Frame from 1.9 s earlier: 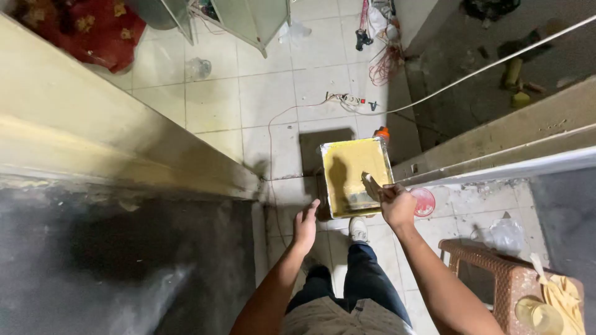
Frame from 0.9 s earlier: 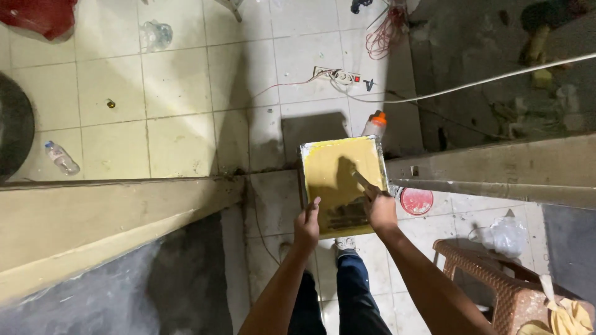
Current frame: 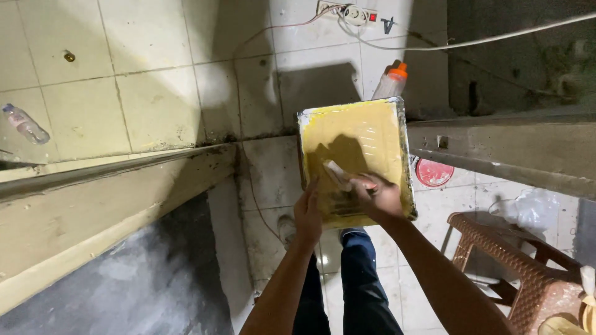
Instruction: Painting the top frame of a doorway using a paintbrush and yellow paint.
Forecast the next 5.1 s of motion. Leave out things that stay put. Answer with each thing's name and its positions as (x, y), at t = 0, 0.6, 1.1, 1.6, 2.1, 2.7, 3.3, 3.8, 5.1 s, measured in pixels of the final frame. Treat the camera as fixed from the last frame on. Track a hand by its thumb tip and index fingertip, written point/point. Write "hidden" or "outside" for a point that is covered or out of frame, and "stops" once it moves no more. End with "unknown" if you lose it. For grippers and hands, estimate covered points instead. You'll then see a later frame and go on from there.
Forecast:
paintbrush with orange handle: (346, 181) (375, 135) (391, 144) (358, 172) (348, 158) (339, 151) (337, 207) (392, 138) (339, 154)
left hand: (315, 192)/(318, 177) (312, 189)/(315, 176) (313, 197)/(315, 181) (317, 181)/(318, 166) (312, 185)/(314, 170) (298, 193)/(301, 178) (300, 197)/(302, 183) (305, 201)/(308, 188) (306, 188)/(309, 174)
right hand: (357, 177)/(359, 170) (384, 132)/(390, 133) (401, 141)/(404, 142) (360, 188)/(357, 181) (347, 174)/(346, 168) (338, 158)/(343, 150) (344, 207)/(345, 202) (392, 149)/(396, 144) (337, 170)/(336, 169)

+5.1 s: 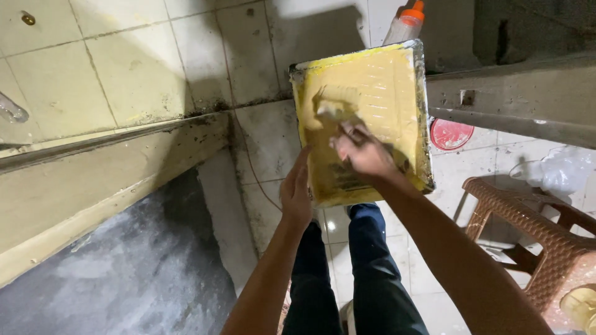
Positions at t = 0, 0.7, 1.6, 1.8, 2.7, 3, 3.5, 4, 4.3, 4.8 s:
paintbrush with orange handle: (343, 123) (331, 141) (392, 78) (351, 132) (352, 144) (337, 185) (382, 200) (407, 268) outside outside
left hand: (302, 168)/(306, 150) (295, 160)/(298, 141) (309, 110)/(311, 95) (304, 115)/(307, 102) (286, 139)/(289, 127) (279, 153)/(283, 138) (278, 200)/(280, 178) (291, 239)/(312, 209) (307, 313)/(333, 287) outside
right hand: (340, 142)/(339, 142) (335, 157)/(331, 155) (390, 111)/(385, 105) (357, 155)/(359, 154) (352, 172)/(351, 167) (349, 198)/(348, 189) (402, 220)/(406, 207) (425, 283)/(432, 268) outside outside

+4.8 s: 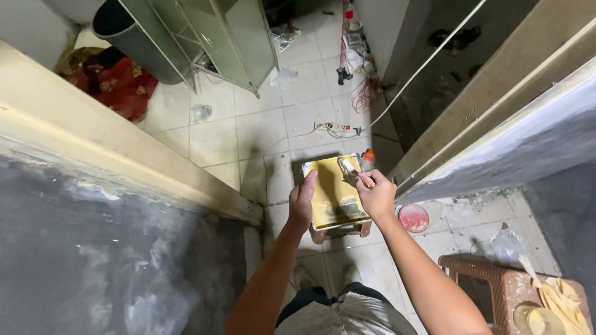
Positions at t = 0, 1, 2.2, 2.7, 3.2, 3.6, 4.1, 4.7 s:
paintbrush with orange handle: (352, 171) (338, 157) (243, 186) (214, 191) (178, 224) (125, 232) (104, 241) (83, 215)
left hand: (310, 180)/(318, 173) (274, 176)/(277, 160) (164, 229)/(166, 195) (145, 240)/(148, 209) (113, 290)/(117, 247) (70, 305)/(78, 251) (46, 325)/(65, 265) (37, 330)/(34, 274)
right hand: (359, 178)/(362, 175) (351, 165)/(356, 160) (266, 199)/(272, 195) (240, 204)/(246, 200) (210, 235)/(216, 229) (162, 250)/(169, 247) (134, 256)/(139, 255) (121, 229)/(128, 228)

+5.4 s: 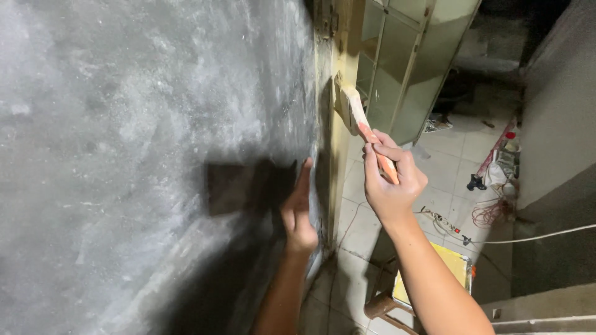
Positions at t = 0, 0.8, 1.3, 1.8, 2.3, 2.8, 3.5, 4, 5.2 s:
paintbrush with orange handle: (361, 124) (336, 124) (337, 109) (332, 172) (327, 207) (332, 158) (335, 159) (331, 206) (355, 85)
left hand: (299, 198)/(306, 165) (298, 193)/(305, 165) (298, 191)/(305, 166) (294, 195)/(300, 170) (293, 201)/(298, 180) (296, 204)/(301, 183) (299, 205)/(302, 184) (296, 212)/(299, 191) (299, 215)/(300, 193)
right hand: (371, 144)/(379, 146) (340, 147)/(347, 147) (344, 131)/(352, 133) (336, 192)/(342, 191) (326, 218)/(332, 214) (336, 175)/(341, 174) (341, 180)/(347, 183) (332, 221)/(337, 219) (367, 105)/(375, 111)

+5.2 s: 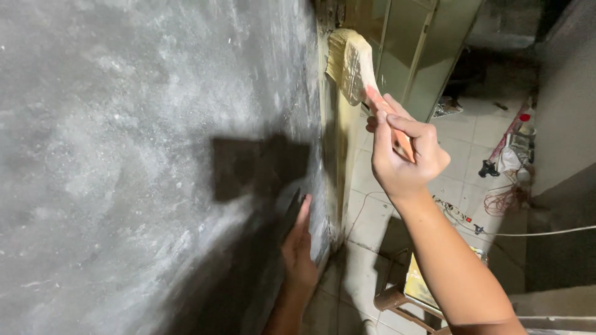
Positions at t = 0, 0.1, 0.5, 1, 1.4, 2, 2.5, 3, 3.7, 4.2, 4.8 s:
paintbrush with orange handle: (367, 87) (379, 87) (352, 116) (341, 188) (359, 168) (337, 196) (335, 216) (336, 230) (335, 225) (335, 230) (344, 215)
left hand: (305, 230)/(306, 203) (299, 231)/(301, 202) (301, 227)/(306, 201) (313, 229)/(316, 205) (305, 232)/(310, 207) (308, 237)/(310, 215) (299, 251)/(301, 229) (299, 256)/(298, 243) (320, 247)/(319, 239) (315, 256)/(315, 247) (323, 246)/(322, 237)
right hand: (382, 111)/(393, 118) (391, 115)/(402, 123) (358, 147)/(366, 156) (345, 210)/(351, 213) (368, 185)/(375, 188) (344, 214)/(352, 218) (339, 224)/(344, 222) (341, 239)/(340, 233) (336, 235)/(337, 231) (335, 238)/(336, 239) (347, 230)/(353, 230)

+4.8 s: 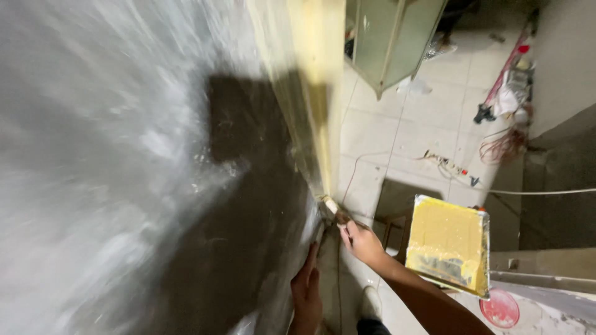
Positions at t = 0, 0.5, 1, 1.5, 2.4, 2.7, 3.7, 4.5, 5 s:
paintbrush with orange handle: (335, 211) (381, 165) (446, 87) (495, 48) outside outside outside outside outside
left hand: (314, 262)/(312, 245) (302, 265)/(307, 229) (318, 252)/(314, 200) (334, 246)/(326, 171) (437, 266)/(361, 81) (399, 178)/(366, 42) (406, 39)/outside outside outside
right hand: (341, 229)/(348, 229) (419, 173)/(423, 174) (512, 112)/(529, 110) (567, 78)/(588, 79) (510, 39)/(524, 31) outside outside outside outside

